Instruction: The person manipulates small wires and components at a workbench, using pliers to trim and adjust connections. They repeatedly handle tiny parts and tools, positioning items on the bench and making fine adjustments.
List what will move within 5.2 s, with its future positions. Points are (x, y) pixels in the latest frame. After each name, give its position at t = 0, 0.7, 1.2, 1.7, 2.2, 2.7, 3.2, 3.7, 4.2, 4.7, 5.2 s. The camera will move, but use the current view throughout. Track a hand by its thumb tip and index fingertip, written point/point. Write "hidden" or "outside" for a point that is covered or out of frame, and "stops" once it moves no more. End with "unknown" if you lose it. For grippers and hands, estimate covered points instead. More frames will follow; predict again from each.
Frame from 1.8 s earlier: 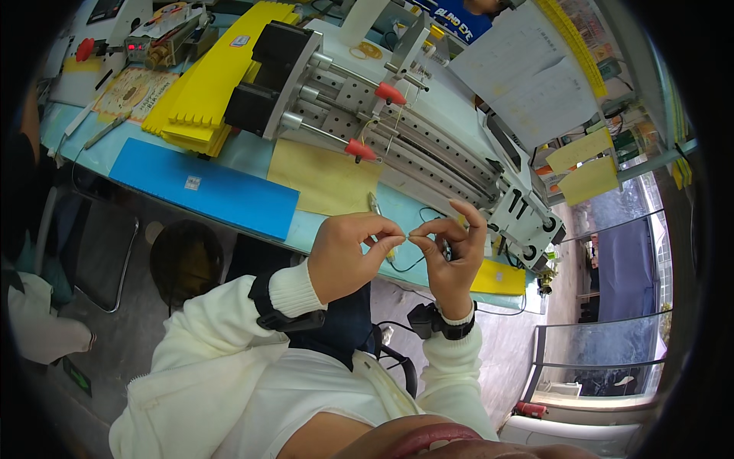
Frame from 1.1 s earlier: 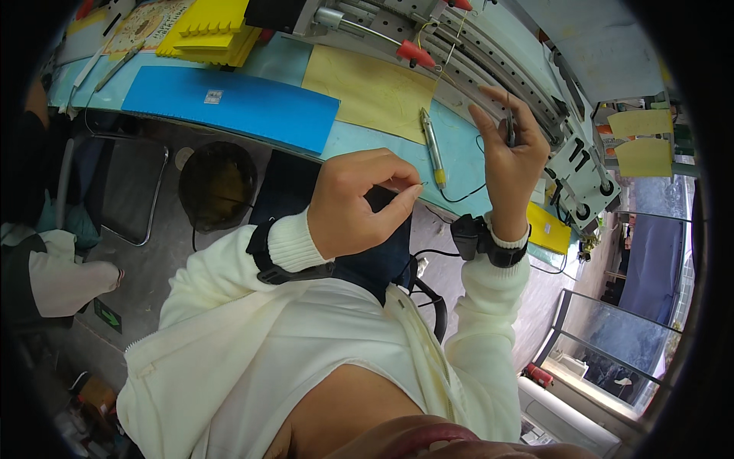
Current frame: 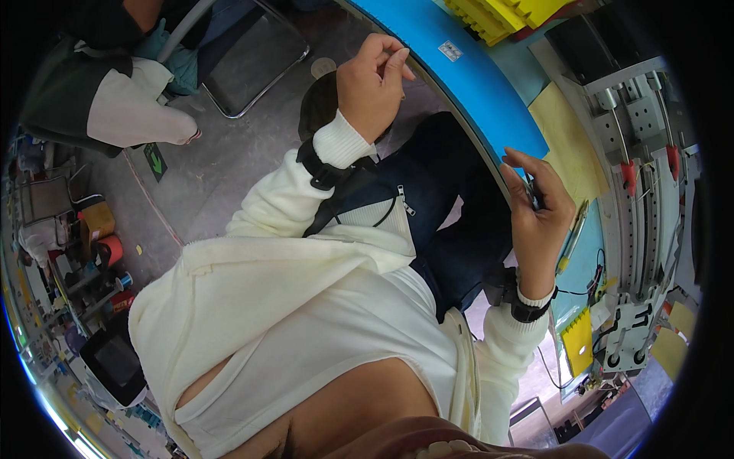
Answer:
small metal thread snips: (532, 193) (523, 182) (519, 164) (516, 167) stops
left hand: (405, 54)/(403, 54) (403, 54)/(402, 53) (402, 50)/(400, 50) (395, 52)/(397, 54) (394, 56)/(390, 53) (402, 51)/(396, 41) (401, 51)/(395, 47) (402, 51)/(399, 48) (387, 53)/(411, 47) (384, 49)/(415, 45) (400, 59)/(406, 44)
right hand: (505, 169)/(511, 154) (501, 164)/(504, 153) (490, 155)/(520, 123) (485, 158)/(515, 123) stops

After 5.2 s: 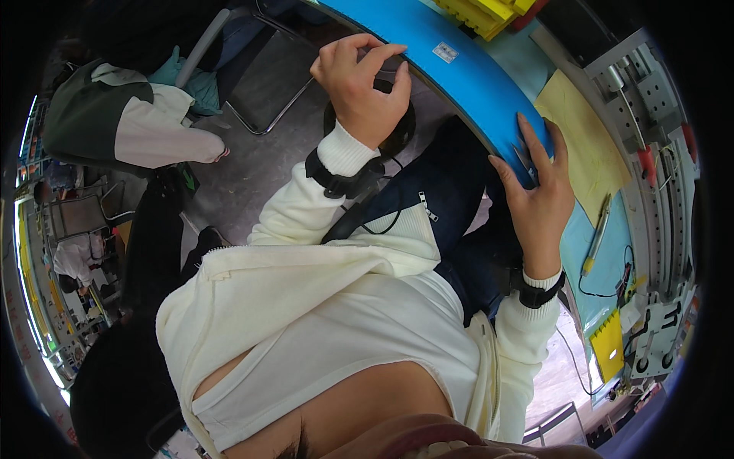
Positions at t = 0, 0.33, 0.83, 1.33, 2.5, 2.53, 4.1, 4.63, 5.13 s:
small metal thread snips: (526, 164) (527, 165) (527, 164) (528, 166) (528, 165) (528, 165) (642, 378) (669, 352) (669, 346)
left hand: (401, 67)/(403, 51) (398, 63)/(407, 52) (391, 66)/(394, 54) (403, 68)/(397, 59) (402, 64)/(399, 60) (400, 64)/(399, 59) (641, 340)/(646, 343) (681, 310)/(682, 300) (685, 309)/(686, 299)
right hand: (496, 158)/(523, 119) (497, 159)/(523, 119) (497, 159)/(523, 118) (497, 158)/(523, 119) (498, 158)/(523, 119) (498, 158)/(523, 119) (651, 357)/(661, 362) unknown

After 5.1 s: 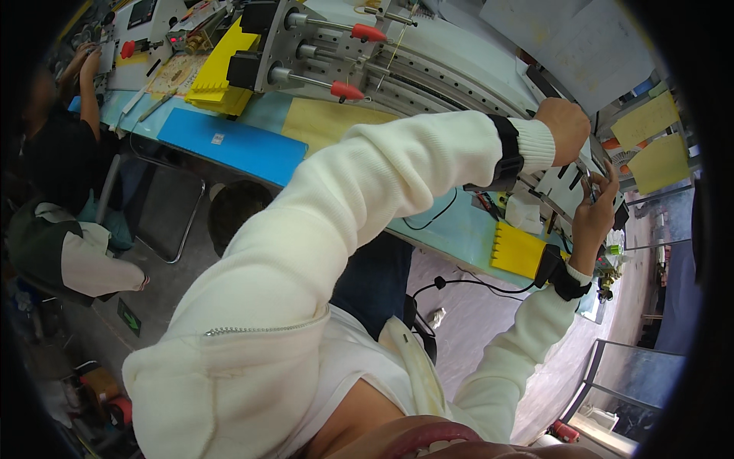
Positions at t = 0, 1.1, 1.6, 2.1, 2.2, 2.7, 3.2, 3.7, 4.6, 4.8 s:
small metal thread snips: (593, 190) (544, 231) (501, 245) (506, 235) (503, 234) (481, 225) (484, 83) (410, 56) (300, 186) (307, 183)
tiny hook with thin line: hidden (526, 178) (488, 185) (460, 193) (455, 195) (427, 200) (403, 214) (289, 177) (210, 155) (209, 152)
left hand: (569, 146)/(563, 139) (522, 172)/(522, 182) (483, 179)/(485, 188) (449, 190)/(455, 193) (443, 192)/(449, 193) (418, 196)/(416, 205) (389, 218)/(389, 212) (370, 212)/(375, 218) (208, 160)/(207, 161) (208, 157)/(207, 158)
right hand: (590, 192)/(607, 160) (525, 186)/(612, 172) (493, 191)/(585, 179) (477, 190)/(564, 137) (472, 192)/(552, 132) (428, 201)/(499, 110) (432, 87)/(450, 55) (381, 63)/(387, 63) (293, 187)/(281, 180) (298, 184)/(289, 178)

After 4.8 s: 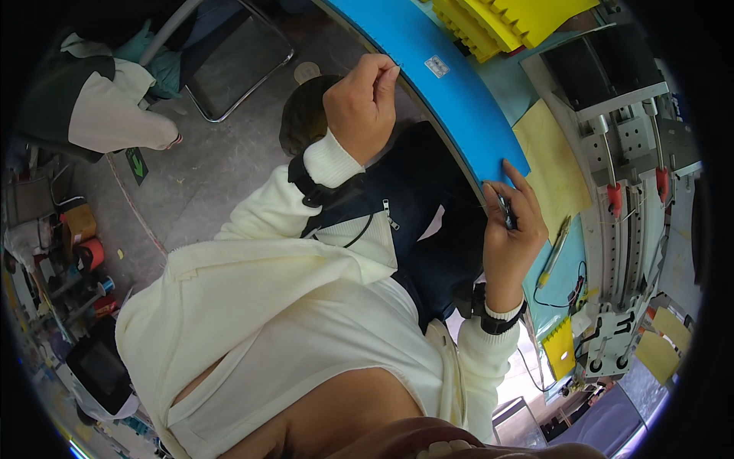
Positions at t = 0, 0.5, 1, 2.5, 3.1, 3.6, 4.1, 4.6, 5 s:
small metal thread snips: (507, 212) (508, 215) (510, 232) (490, 239) (483, 241) (485, 247) (473, 274) (524, 362) (542, 408)
left hand: (396, 71)/(390, 69) (396, 75)/(394, 71) (470, 171)/(477, 158) (483, 210)/(485, 207) (481, 214)/(483, 210) (471, 169)/(487, 152) (461, 198)/(480, 177) (525, 314)/(544, 301) (537, 344)/(546, 336)
right hand: (491, 198)/(491, 188) (490, 199)/(493, 189) (483, 217)/(480, 208) (471, 228)/(476, 211) (467, 227)/(466, 217) (455, 229)/(453, 218) (445, 267)/(445, 256) (511, 346)/(517, 336) (543, 389)/(544, 383)

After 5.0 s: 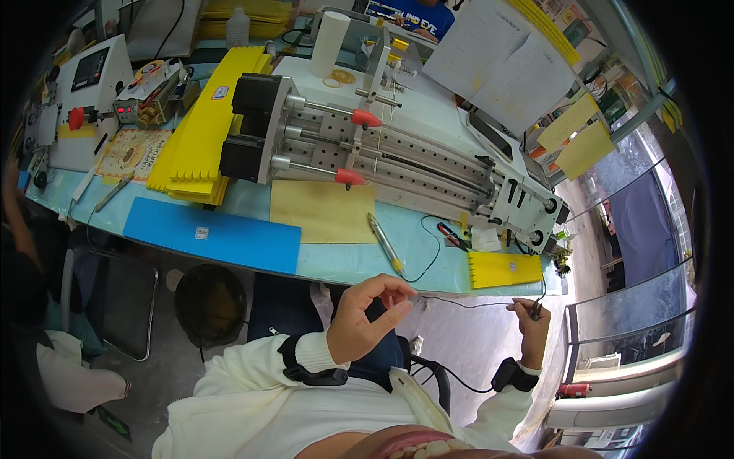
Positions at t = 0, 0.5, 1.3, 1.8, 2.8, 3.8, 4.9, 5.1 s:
small metal thread snips: (536, 310) (520, 296) (517, 294) (519, 288) (539, 307) hidden (509, 291) (503, 302)
left hand: (407, 308)/(410, 296) (417, 305)/(418, 295) (418, 305)/(420, 295) (419, 302)/(421, 292) (431, 313)/(435, 301) (470, 306)/(477, 286) (479, 282)/(475, 277) (473, 276)/(469, 274)
right hand: (516, 304)/(513, 300) (502, 292)/(499, 287) (498, 290)/(496, 285) (501, 284)/(500, 278) (525, 297)/(530, 290) (512, 288)/(534, 273) (485, 282)/(503, 260) (481, 281)/(507, 262)

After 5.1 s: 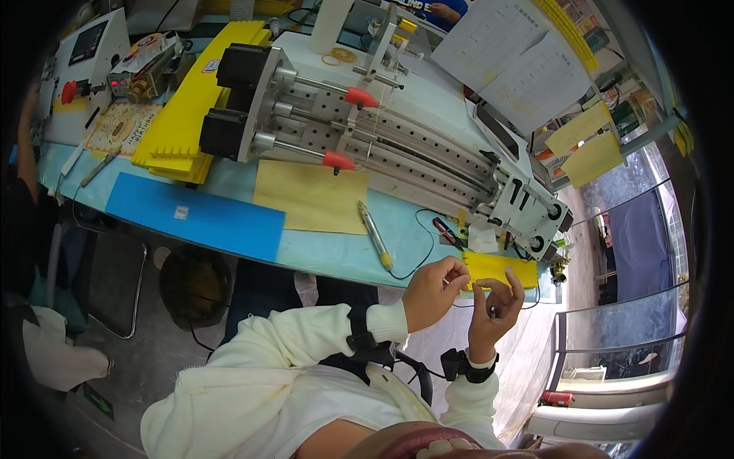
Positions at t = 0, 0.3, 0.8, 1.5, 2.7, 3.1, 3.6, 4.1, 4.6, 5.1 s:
small metal thread snips: (495, 310) (481, 315) (526, 260) (514, 240) (459, 279) (475, 282) (522, 289) (516, 297) (515, 296) (522, 277)
tiny hook with thin line: hidden (469, 281) (459, 269) (398, 217) (427, 252) hidden hidden hidden hidden hidden
left hand: (466, 279)/(463, 276) (465, 279)/(465, 280) (452, 265)/(452, 264) (394, 218)/(395, 212) (422, 255)/(425, 254) (430, 259)/(432, 260) (435, 275)/(432, 275) (444, 279)/(442, 273) (443, 280)/(442, 274) (459, 265)/(462, 244)
right hand: (475, 285)/(504, 268) (476, 283)/(494, 276) (513, 248)/(534, 225) (495, 224)/(506, 202) (437, 256)/(442, 239) (455, 258)/(471, 236) (512, 267)/(531, 252) (507, 279)/(526, 264) (506, 277)/(525, 262) (510, 261)/(527, 247)

